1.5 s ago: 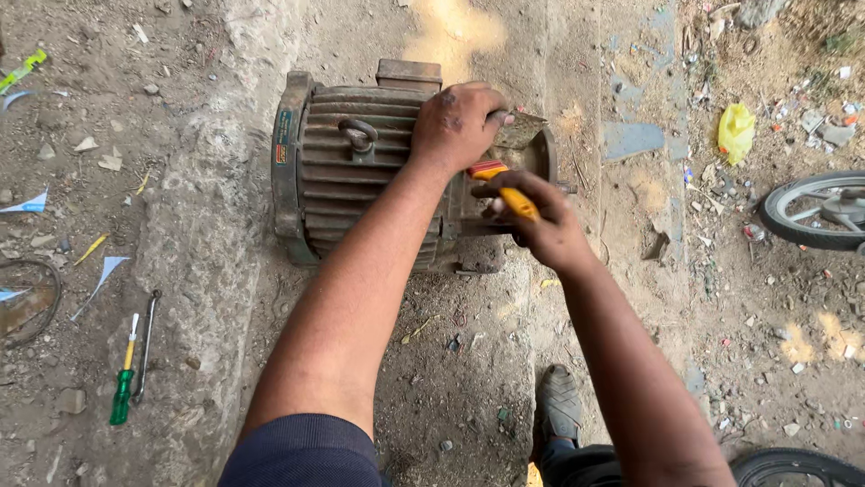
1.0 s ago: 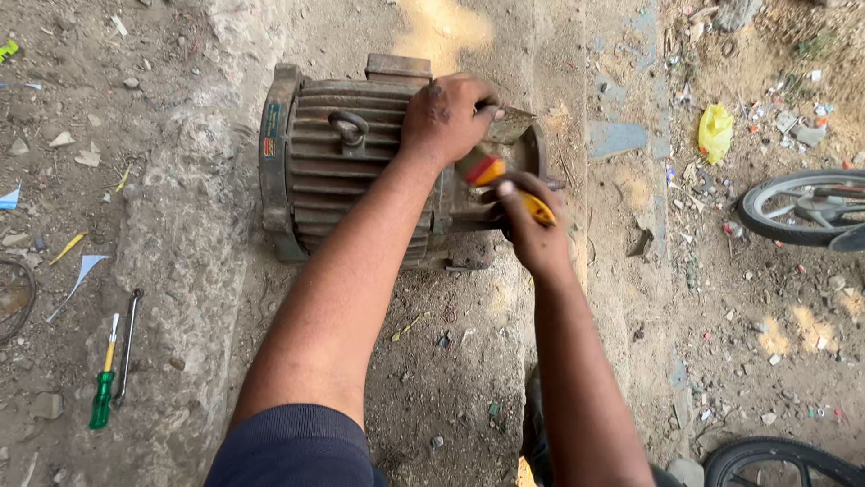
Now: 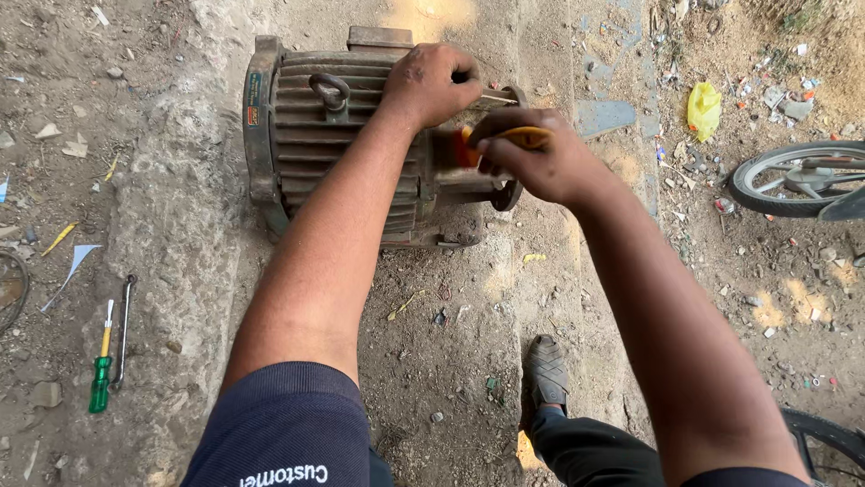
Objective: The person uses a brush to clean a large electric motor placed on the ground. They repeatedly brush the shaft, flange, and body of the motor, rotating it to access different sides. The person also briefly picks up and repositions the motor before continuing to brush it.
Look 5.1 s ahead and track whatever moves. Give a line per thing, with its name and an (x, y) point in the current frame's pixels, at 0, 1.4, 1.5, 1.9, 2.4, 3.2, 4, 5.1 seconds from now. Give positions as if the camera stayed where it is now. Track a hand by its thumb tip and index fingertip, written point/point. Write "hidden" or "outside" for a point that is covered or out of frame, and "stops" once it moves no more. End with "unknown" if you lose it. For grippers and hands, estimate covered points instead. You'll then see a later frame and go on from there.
paintbrush with yellow handle and red band: (489, 142) (535, 158) (538, 118) (537, 125) (533, 121) (499, 139) (627, 108) (475, 142)
left hand: (475, 85)/(471, 86) (481, 90)/(474, 88) (481, 88)/(472, 87) (482, 89)/(473, 89) (483, 89)/(475, 87) (481, 96)/(470, 93) (490, 191)/(463, 163) (498, 206)/(470, 166)
right hand: (489, 151)/(486, 151) (516, 105)/(523, 149) (520, 91)/(529, 134) (530, 125)/(534, 125) (530, 115)/(532, 123) (515, 124)/(505, 135) (635, 86)/(613, 99) (474, 157)/(487, 145)

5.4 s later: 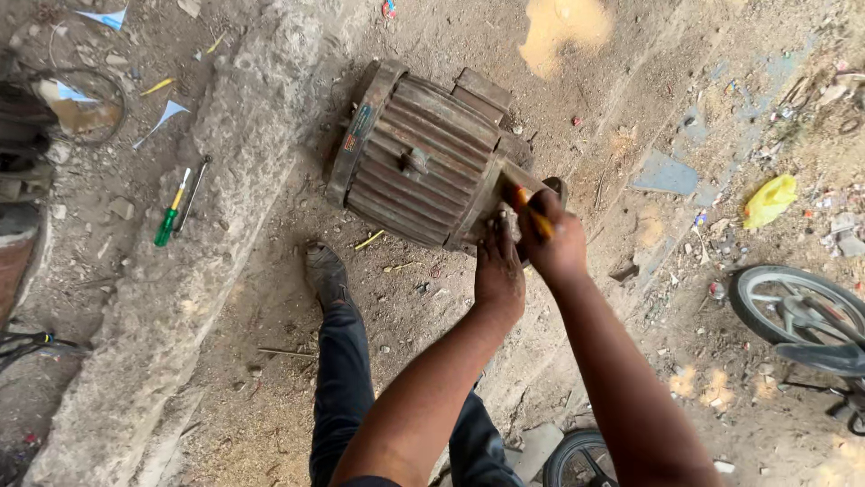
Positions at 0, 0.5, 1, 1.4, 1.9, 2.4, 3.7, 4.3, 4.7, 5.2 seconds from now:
paintbrush with yellow handle and red band: (526, 206) (530, 222) (535, 178) (527, 176) (538, 178) (569, 200) (577, 222) (482, 33) (463, 139) (432, 125)
left hand: (511, 267)/(503, 225) (521, 272)/(514, 226) (511, 281)/(505, 227) (508, 279)/(507, 220) (511, 289)/(511, 228) (518, 281)/(512, 229) (537, 289)/(525, 229) (395, 226)/(390, 219) (392, 245)/(398, 246) (366, 271)/(373, 275)
right hand: (526, 212)/(538, 205) (529, 218)/(535, 215) (543, 183)/(539, 173) (528, 187)/(525, 174) (540, 184)/(545, 185) (555, 199)/(568, 191) (560, 234)/(568, 222) (483, 35)/(481, 26) (459, 145)/(462, 138) (439, 129)/(433, 119)

